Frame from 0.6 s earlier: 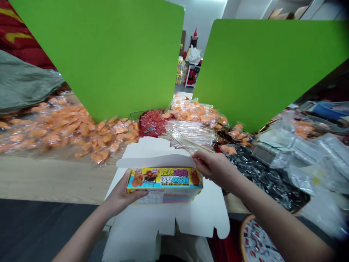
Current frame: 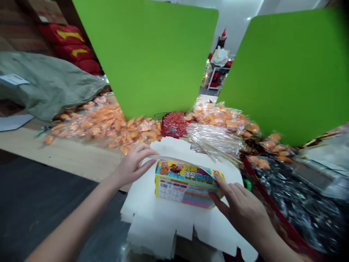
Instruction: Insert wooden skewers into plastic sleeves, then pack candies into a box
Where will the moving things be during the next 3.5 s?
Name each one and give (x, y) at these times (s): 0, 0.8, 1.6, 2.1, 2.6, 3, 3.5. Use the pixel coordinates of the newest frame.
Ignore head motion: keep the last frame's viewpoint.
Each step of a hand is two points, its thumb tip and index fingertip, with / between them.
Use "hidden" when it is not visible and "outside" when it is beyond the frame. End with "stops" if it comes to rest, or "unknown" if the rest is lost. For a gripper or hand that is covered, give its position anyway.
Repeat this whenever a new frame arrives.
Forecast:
colorful candy box: (187, 183) (188, 193) (200, 178) (198, 178) (203, 181) (200, 181) (204, 181)
small piece of clear tape: hidden hidden hidden (267, 210) (264, 219) (224, 194) (202, 188)
left hand: (156, 161)/(160, 155) (154, 201)/(164, 193) (181, 186)/(197, 177) (184, 185)/(195, 174) (187, 189)/(205, 175) (186, 194)/(200, 189) (185, 197)/(204, 186)
right hand: (213, 193)/(215, 173) (218, 201)/(219, 184) (262, 199)/(256, 203) (271, 207)/(264, 208) (267, 220)/(262, 228) (237, 210)/(228, 195) (206, 192)/(212, 172)

